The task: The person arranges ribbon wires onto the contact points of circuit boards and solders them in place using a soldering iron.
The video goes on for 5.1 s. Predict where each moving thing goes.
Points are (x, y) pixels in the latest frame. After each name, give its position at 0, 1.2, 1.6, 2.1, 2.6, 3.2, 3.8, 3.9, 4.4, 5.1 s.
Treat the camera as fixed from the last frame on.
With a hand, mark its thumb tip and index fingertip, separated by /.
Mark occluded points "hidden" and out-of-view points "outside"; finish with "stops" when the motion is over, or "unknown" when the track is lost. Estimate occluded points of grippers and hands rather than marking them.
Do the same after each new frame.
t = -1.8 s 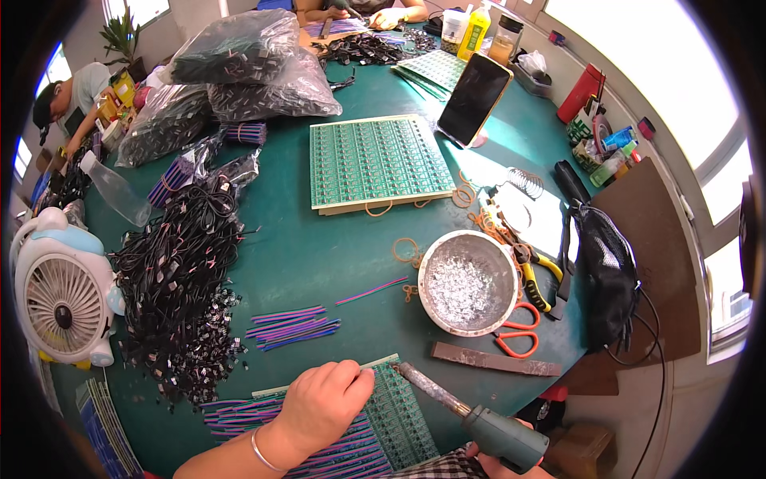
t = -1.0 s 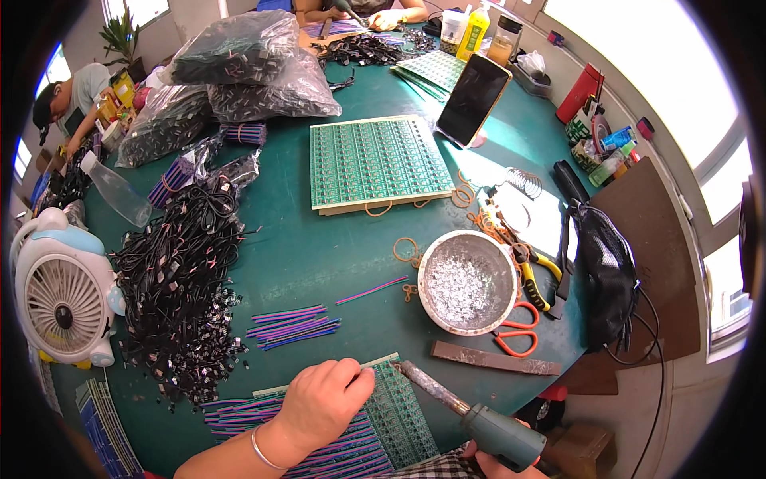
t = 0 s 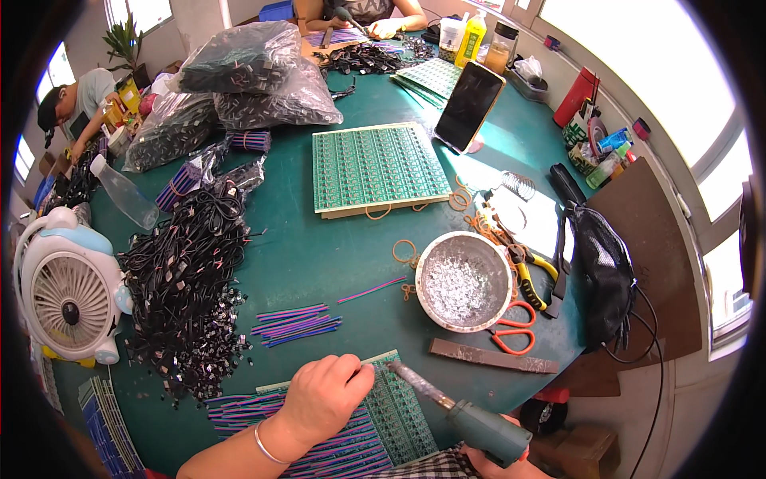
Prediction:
soldering iron with dark green handle: (466, 417) (510, 403) (507, 402) (500, 399) (497, 419) (478, 426) (468, 426) stops
small bunch of blue and pink ribbon wires: (292, 319) (305, 320) (229, 293) (238, 290) (357, 393) (363, 375) stops
left hand: (359, 383)/(364, 373) (294, 323)/(304, 309) (243, 293)/(237, 278) (242, 284)/(249, 271) (344, 413)/(360, 399) (350, 402)/(365, 389) (354, 396)/(368, 384) stops
right hand: (463, 448)/(479, 421) (497, 437)/(497, 430) (492, 440)/(496, 430) (492, 437)/(500, 407) (487, 453)/(488, 425) (467, 451)/(470, 437) (464, 454)/(481, 427) (462, 454)/(477, 426) stops

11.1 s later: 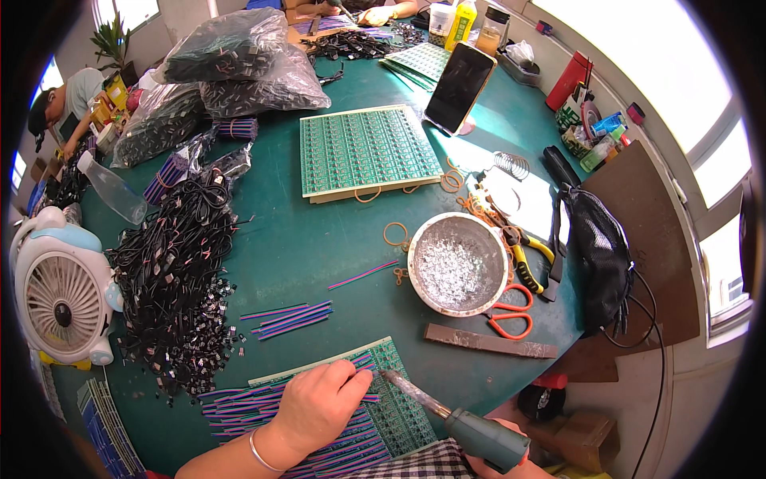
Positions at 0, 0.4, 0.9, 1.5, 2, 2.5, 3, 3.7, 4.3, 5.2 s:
soldering iron with dark green handle: (462, 424) (466, 426) (476, 423) (478, 415) (476, 425) stops

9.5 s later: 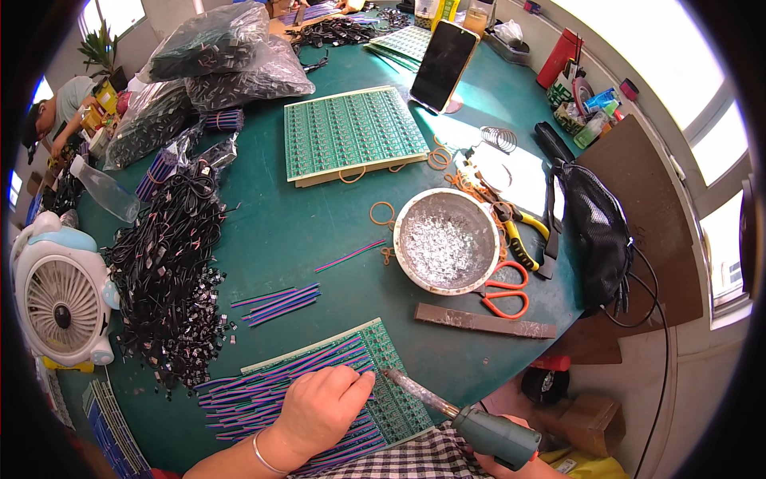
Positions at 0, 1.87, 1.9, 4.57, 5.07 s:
soldering iron with dark green handle: (472, 422) (475, 338) (475, 338) (479, 418) (474, 419)
left hand: (363, 392)/(369, 378) (377, 387)/(379, 378) (377, 388)/(378, 380) (358, 395)/(368, 386) (361, 396)/(371, 387)
right hand: (471, 450)/(483, 421) (480, 385)/(476, 380) (481, 385)/(476, 380) (473, 446)/(484, 418) (473, 452)/(487, 419)

